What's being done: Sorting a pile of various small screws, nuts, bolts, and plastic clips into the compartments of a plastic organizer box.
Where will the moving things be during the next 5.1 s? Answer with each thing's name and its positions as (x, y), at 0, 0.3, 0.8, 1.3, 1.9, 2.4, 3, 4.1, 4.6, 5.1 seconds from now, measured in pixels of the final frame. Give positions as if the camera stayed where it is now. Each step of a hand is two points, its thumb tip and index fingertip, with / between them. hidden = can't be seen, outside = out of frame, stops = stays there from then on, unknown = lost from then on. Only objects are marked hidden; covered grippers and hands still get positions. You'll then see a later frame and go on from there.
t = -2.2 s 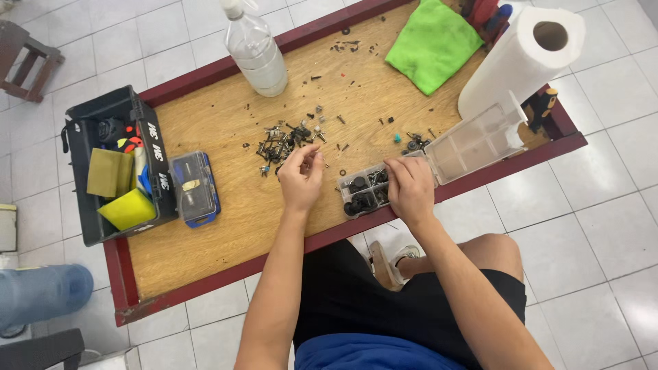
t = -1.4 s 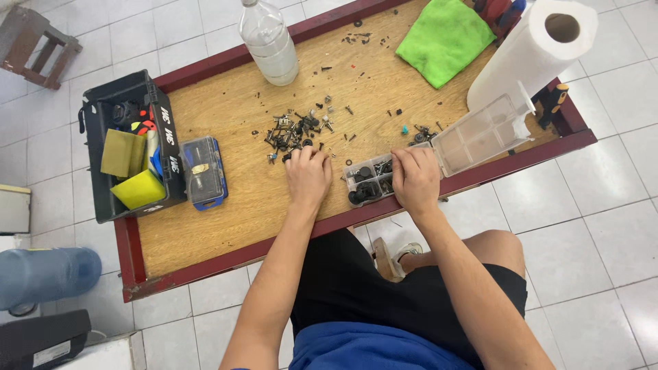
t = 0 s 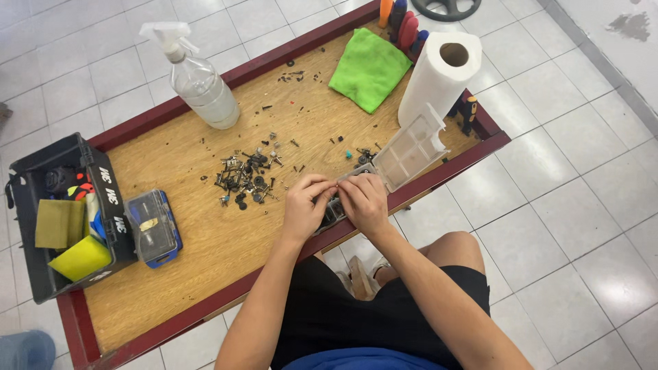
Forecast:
left hand: (335, 187)/(338, 184) (314, 188)/(319, 183) (263, 217)/(260, 208) (270, 219)/(265, 211) (306, 204)/(305, 199) (281, 194)/(283, 188) (294, 191)/(293, 190) (322, 192)/(323, 190) (292, 196)/(288, 190) (291, 190)/(291, 189)

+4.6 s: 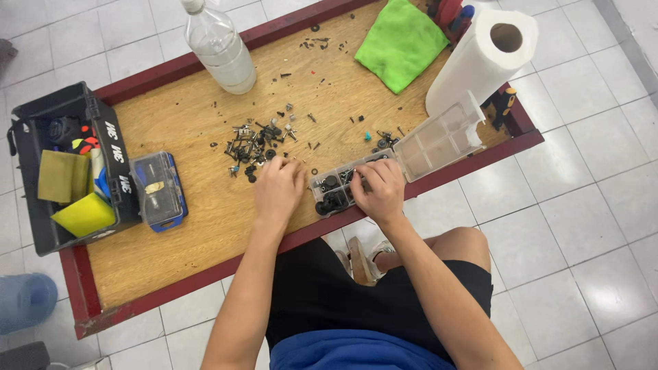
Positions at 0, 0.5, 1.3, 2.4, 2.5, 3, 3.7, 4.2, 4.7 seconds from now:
left hand: (304, 174)/(301, 166) (303, 167)/(303, 166) (342, 182)/(344, 174) (285, 176)/(284, 173) (275, 176)/(275, 174) (287, 176)/(285, 175) (295, 172)/(295, 172) (342, 172)/(343, 171) (350, 173)/(350, 173)
right hand: (358, 170)/(355, 168) (358, 172)/(354, 170) (348, 179)/(345, 179) (357, 177)/(353, 173) (359, 176)/(354, 172) (360, 175)/(355, 171) (357, 175)/(353, 172) (348, 181)/(348, 176) (354, 175)/(353, 174)

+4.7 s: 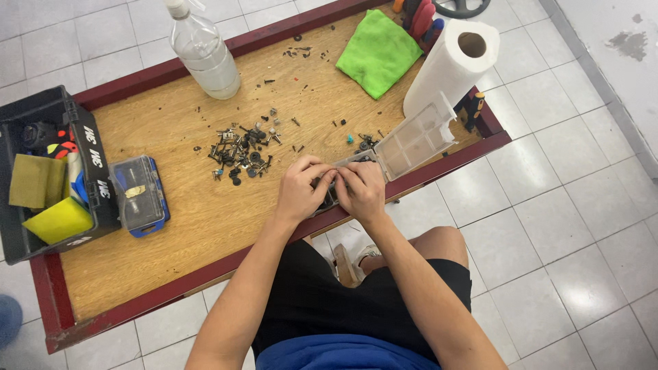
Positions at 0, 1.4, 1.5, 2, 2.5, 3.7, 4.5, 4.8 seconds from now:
left hand: (334, 171)/(334, 170) (271, 184)/(271, 178) (279, 185)/(279, 179) (299, 179)/(302, 181) (324, 183)/(323, 181) (296, 195)/(297, 191) (296, 196)/(295, 187) (286, 185)/(284, 179)
right hand: (338, 172)/(336, 171) (345, 168)/(342, 165) (346, 167)/(342, 164) (331, 176)/(332, 172) (328, 179)/(325, 182) (341, 172)/(334, 169) stops

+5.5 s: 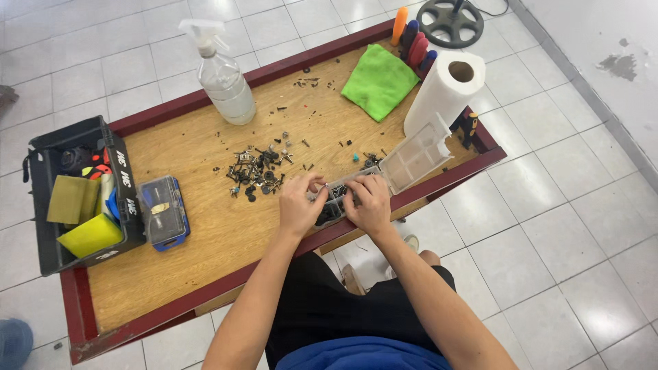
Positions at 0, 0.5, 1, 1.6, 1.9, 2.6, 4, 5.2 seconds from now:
left hand: (325, 188)/(323, 178) (318, 168)/(319, 151) (309, 165)/(307, 164) (314, 173)/(315, 168) (316, 173)/(315, 167) (326, 171)/(325, 166) (282, 153)/(283, 150) (298, 168)/(300, 167)
right hand: (350, 189)/(345, 184) (349, 190)/(344, 188) (340, 195)/(356, 198) (339, 194)/(354, 199) (338, 194)/(353, 198) (337, 190)/(345, 193) (333, 175)/(331, 171) (333, 175)/(331, 174)

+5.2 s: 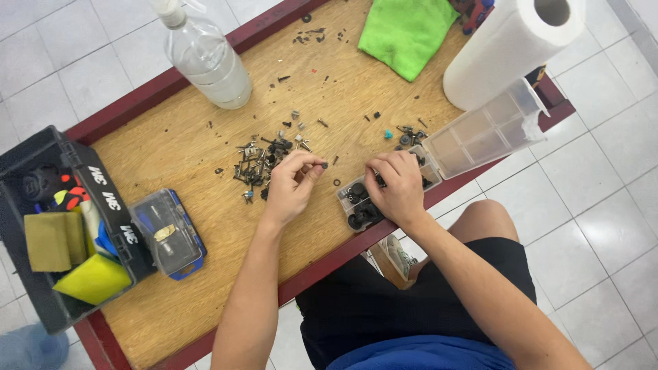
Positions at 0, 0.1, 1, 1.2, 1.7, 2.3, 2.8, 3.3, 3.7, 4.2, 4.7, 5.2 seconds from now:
small dark screw: (324, 164) (320, 161) (369, 188) (370, 191) hidden hidden hidden hidden hidden hidden hidden hidden
small round-headed metal screw: hidden hidden hidden hidden hidden (307, 147) (328, 160) (357, 179) hidden hidden hidden hidden
left hand: (325, 164)/(326, 163) (319, 165)/(318, 164) (369, 189)/(367, 188) (370, 193)/(369, 190) (327, 166)/(325, 164) (306, 150)/(303, 146) (325, 164)/(325, 156) (355, 183)/(355, 171) (326, 162)/(326, 156) (333, 203)/(330, 194) (346, 205)/(345, 200) (357, 218)/(355, 212)
right hand: (367, 166)/(367, 167) (370, 166)/(368, 167) (377, 191)/(373, 189) (374, 199)/(372, 193) (391, 187)/(386, 184) (390, 184)/(386, 181) (381, 211)/(428, 163) (358, 186)/(361, 175) (400, 190)/(397, 182) (393, 191)/(389, 187) (375, 206)/(372, 197) (358, 217)/(356, 217)

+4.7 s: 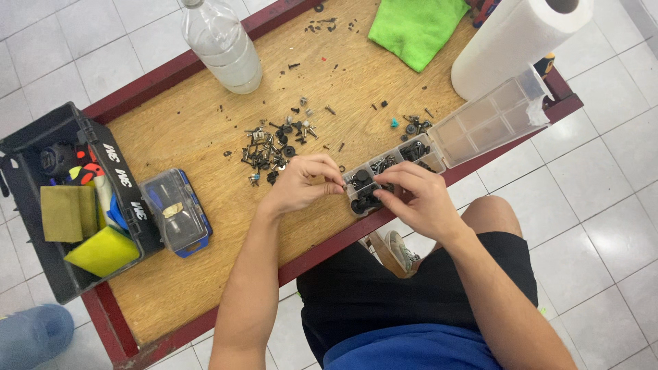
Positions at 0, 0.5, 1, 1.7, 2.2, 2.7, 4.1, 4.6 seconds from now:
teal plastic clip: (394, 123) (394, 123) (394, 123) (394, 123) (400, 137) (407, 153) (411, 161) (411, 161)
left hand: (348, 189)/(347, 185) (358, 202)/(357, 196) (346, 171)/(345, 172) (331, 160)/(328, 158) (328, 162)/(326, 161) (354, 173)/(353, 170) (326, 186)/(337, 175) (340, 170)/(346, 167)
right hand: (377, 190)/(373, 182) (359, 200)/(356, 200) (395, 185)/(393, 182) (379, 152)/(376, 149) (392, 123)/(388, 128) (406, 163)/(404, 146) (557, 118)/(553, 117) (446, 134)/(446, 122)

